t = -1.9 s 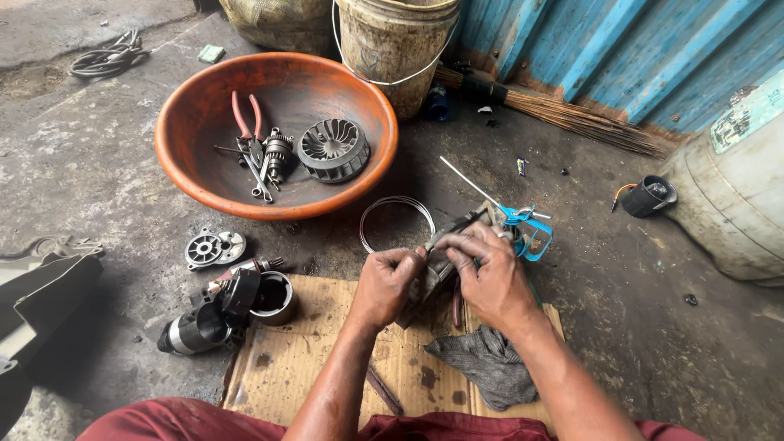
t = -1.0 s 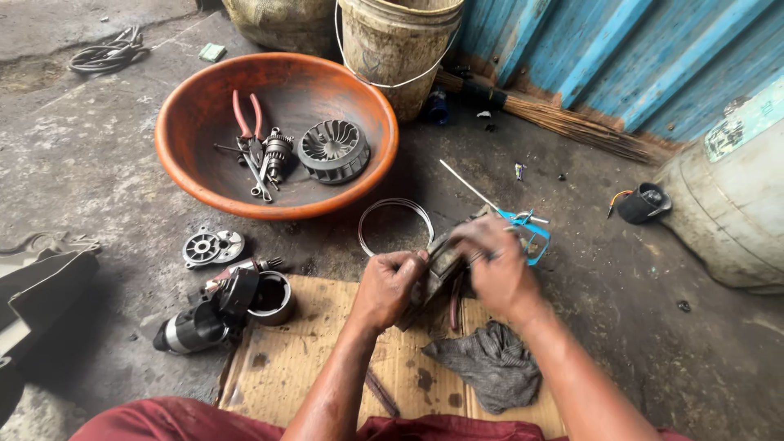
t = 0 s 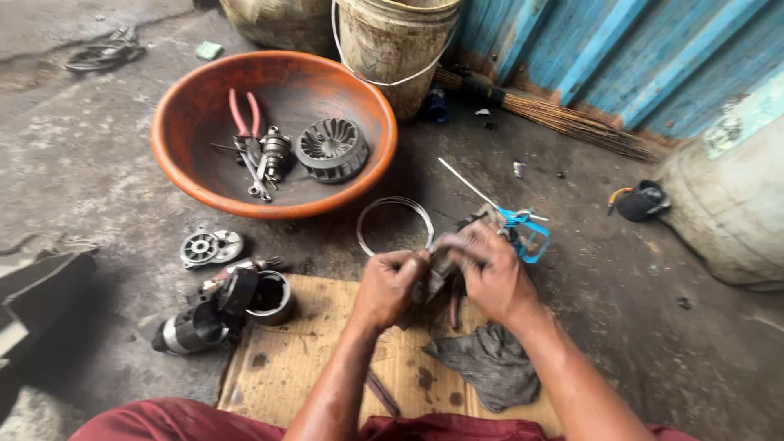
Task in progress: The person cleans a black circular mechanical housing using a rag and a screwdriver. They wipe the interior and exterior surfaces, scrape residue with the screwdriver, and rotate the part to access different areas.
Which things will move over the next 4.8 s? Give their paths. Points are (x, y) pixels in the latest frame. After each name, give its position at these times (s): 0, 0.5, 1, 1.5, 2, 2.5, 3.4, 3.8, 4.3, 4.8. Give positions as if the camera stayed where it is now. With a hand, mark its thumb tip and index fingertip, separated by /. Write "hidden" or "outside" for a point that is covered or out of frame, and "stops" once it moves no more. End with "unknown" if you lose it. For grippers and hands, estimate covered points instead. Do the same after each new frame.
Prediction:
black circular housing: (441, 263) (442, 254) (433, 247) (434, 265) (429, 256) (431, 260) (436, 263) (426, 267) stops
left hand: (418, 250)/(424, 265) (420, 247)/(424, 267) (408, 239)/(416, 266) (415, 246)/(420, 275) (411, 244)/(417, 269) (416, 246)/(420, 272) (412, 246)/(420, 275) (408, 240)/(421, 272) (408, 237)/(417, 272) (405, 233)/(414, 267)
right hand: (457, 249)/(447, 237) (447, 250)/(439, 239) (434, 252)/(426, 243) (457, 242)/(443, 234) (451, 235)/(441, 228) (459, 232)/(450, 225) (456, 225)/(451, 222) (456, 253)/(439, 243) (449, 235)/(444, 229) (450, 230)/(448, 219)

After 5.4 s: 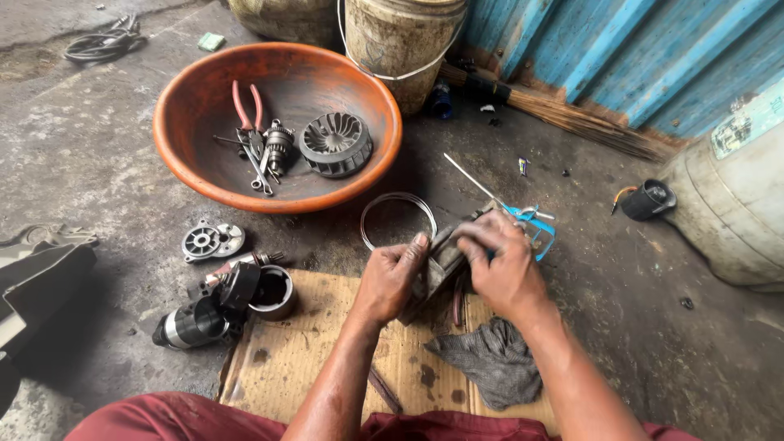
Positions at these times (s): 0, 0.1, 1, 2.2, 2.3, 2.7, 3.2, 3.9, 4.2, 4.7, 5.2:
left hand: (420, 236)/(427, 271) (420, 235)/(428, 267) (421, 236)/(425, 268) (419, 234)/(423, 265) (421, 233)/(421, 267) (419, 233)/(420, 269) (417, 232)/(424, 265) (414, 231)/(420, 269) (409, 229)/(418, 267) (412, 230)/(418, 271) (404, 229)/(415, 266)
right hand: (464, 239)/(462, 230) (475, 231)/(474, 223) (467, 237)/(465, 228) (473, 231)/(471, 222) (468, 235)/(466, 225) (464, 236)/(463, 228) (456, 240)/(455, 234) (442, 250)/(440, 237) (453, 245)/(443, 244) (450, 247)/(451, 244) (446, 249)/(445, 239)

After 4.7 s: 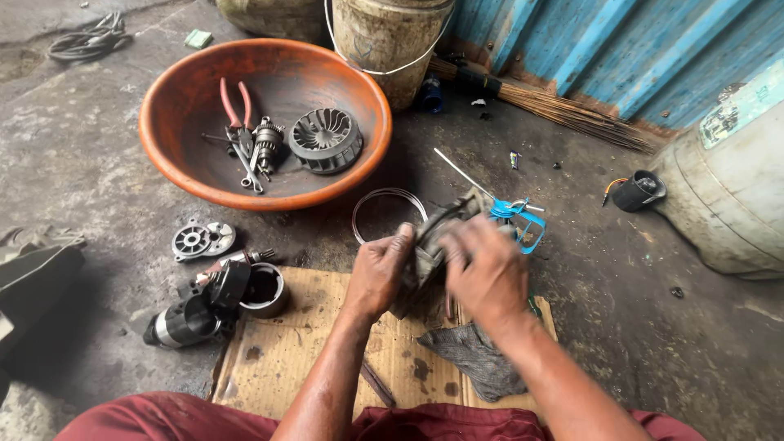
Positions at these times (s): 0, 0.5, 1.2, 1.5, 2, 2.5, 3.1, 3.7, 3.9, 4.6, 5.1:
black circular housing: (434, 247) (431, 246) (433, 281) (431, 287) (434, 294) (430, 294) (414, 229) (408, 255) (422, 244) (439, 230) (423, 232)
grey rag: (475, 359) (475, 359) (475, 359) (475, 359) (475, 359) (475, 359) (475, 359) (443, 222) (466, 232) (507, 256) (471, 313)
small grey sandpaper strip: hidden hidden (453, 221) (454, 223) (446, 236) (512, 270) (578, 304) (551, 331) (537, 344) stops
left hand: (406, 227)/(414, 267) (399, 225)/(411, 262) (368, 220)/(410, 241) (374, 230)/(393, 258) (375, 233)/(392, 263) (376, 232)/(386, 267) (362, 211)/(378, 207) (415, 263)/(419, 248) (423, 260)/(424, 260) (407, 249)/(407, 263) (409, 253)/(407, 261)
right hand: (444, 242)/(445, 240) (440, 244)/(440, 234) (461, 230)/(463, 213) (446, 239)/(452, 226) (439, 250)/(446, 237) (428, 256)/(437, 240) (509, 313)/(523, 289) (450, 279)/(434, 250) (493, 248)/(488, 229) (530, 258)/(513, 248) (467, 295)/(473, 296)

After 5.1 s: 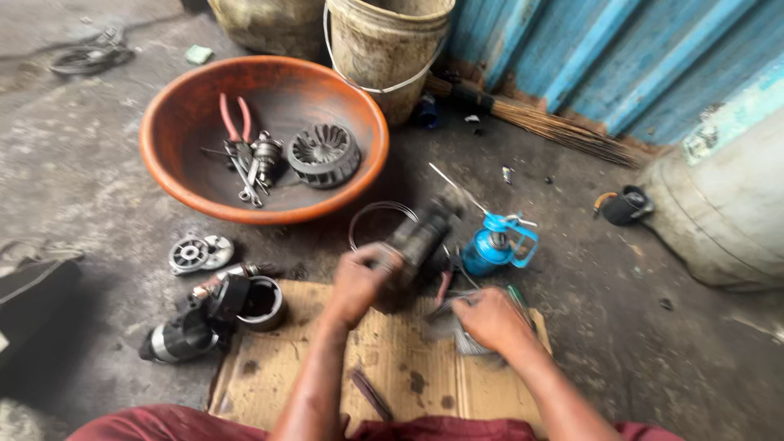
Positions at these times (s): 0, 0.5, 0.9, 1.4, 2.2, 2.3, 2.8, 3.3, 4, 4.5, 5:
black circular housing: (419, 247) (409, 285) (410, 286) (429, 251) (440, 262) (414, 273) (428, 255) (446, 270) (454, 270) (449, 270) (447, 270)
grey rag: (466, 328) (427, 231) (424, 244) (473, 225) (480, 230) (443, 228) (404, 389) stops
small grey sandpaper strip: (531, 361) (531, 361) (531, 361) (531, 361) (531, 361) (531, 361) (525, 355) (523, 352) (478, 259) (468, 264) (459, 264)
left hand: (405, 267)/(403, 275) (406, 260)/(408, 260) (411, 273)/(412, 273) (417, 269)/(415, 270) (421, 266)/(422, 268) (421, 263)/(422, 263) (389, 244)/(400, 257) (423, 267)/(428, 281) (442, 282)/(448, 266) (438, 282)/(441, 268) (435, 280)/(442, 287)
right hand: (462, 309)/(467, 310) (440, 239)/(453, 219) (452, 251)/(453, 241) (468, 232)/(465, 236) (471, 244)/(473, 236) (456, 251)/(457, 249) (479, 369)/(475, 348) (522, 370)/(539, 354) (483, 261)/(482, 246) (470, 272)/(470, 259) (467, 270)/(466, 255)

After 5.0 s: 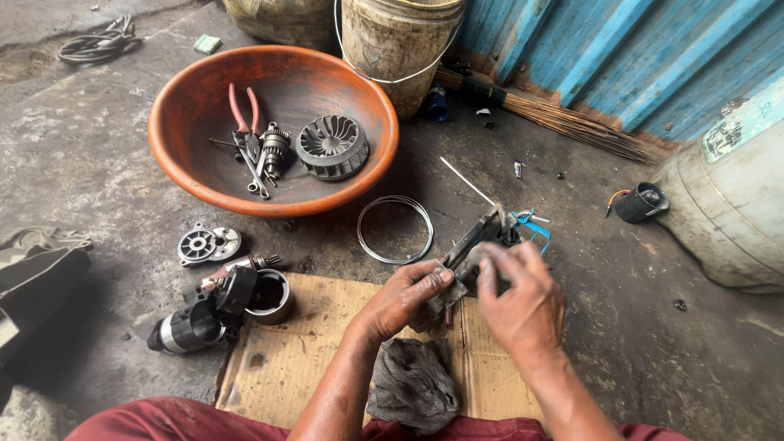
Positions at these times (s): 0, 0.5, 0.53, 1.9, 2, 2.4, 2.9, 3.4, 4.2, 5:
small grey sandpaper strip: (481, 257) (470, 266) (472, 261) (462, 265) (478, 257) (489, 248) (499, 256) (489, 257) (492, 253) (469, 254)
left hand: (448, 274)/(454, 280) (448, 271)/(453, 282) (448, 271)/(452, 283) (429, 256)/(448, 284) (429, 257)/(446, 282) (428, 257)/(441, 287) (435, 260)/(444, 292) (435, 256)/(448, 291) (434, 256)/(449, 291) (428, 253)/(445, 288)
right hand: (482, 264)/(480, 248) (478, 268)/(477, 255) (479, 268)/(478, 254) (469, 278)/(464, 254) (474, 273)/(470, 251) (487, 258)/(486, 241) (493, 256)/(493, 237) (492, 257)/(490, 240) (490, 259)/(489, 241) (472, 261)/(471, 250)

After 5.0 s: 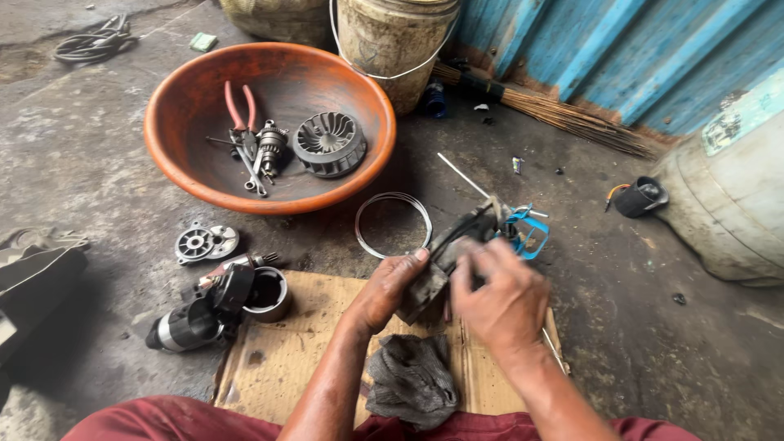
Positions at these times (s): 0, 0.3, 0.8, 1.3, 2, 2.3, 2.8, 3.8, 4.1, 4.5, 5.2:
black circular housing: (446, 260) (442, 261) (440, 262) (442, 260) (443, 253) (429, 247) (448, 240) (457, 241) (451, 232) (443, 246) (466, 241)
grey rag: (412, 381) (412, 381) (412, 381) (412, 381) (412, 381) (412, 381) (492, 296) (550, 250) (427, 299) (500, 204) (435, 250)
small grey sandpaper strip: (463, 249) (455, 247) (461, 244) (455, 252) (459, 277) (461, 286) (496, 279) (579, 263) (560, 260) (539, 256) (499, 250)
left hand: (423, 248)/(441, 284) (421, 248)/(436, 286) (418, 248)/(434, 281) (419, 247)/(435, 284) (414, 243)/(434, 277) (395, 235)/(415, 266) (413, 243)/(419, 271) (399, 233)/(409, 263) (389, 233)/(402, 257) (385, 227)/(402, 256) (415, 243)/(422, 257)
right hand: (468, 257)/(466, 245) (463, 258)/(463, 241) (462, 254)/(460, 242) (462, 260)/(457, 246) (457, 262)/(445, 250) (468, 296)/(466, 280) (505, 292)/(506, 278) (554, 262)/(538, 239) (438, 315)/(432, 303) (484, 230)/(498, 212) (468, 286)/(464, 246)

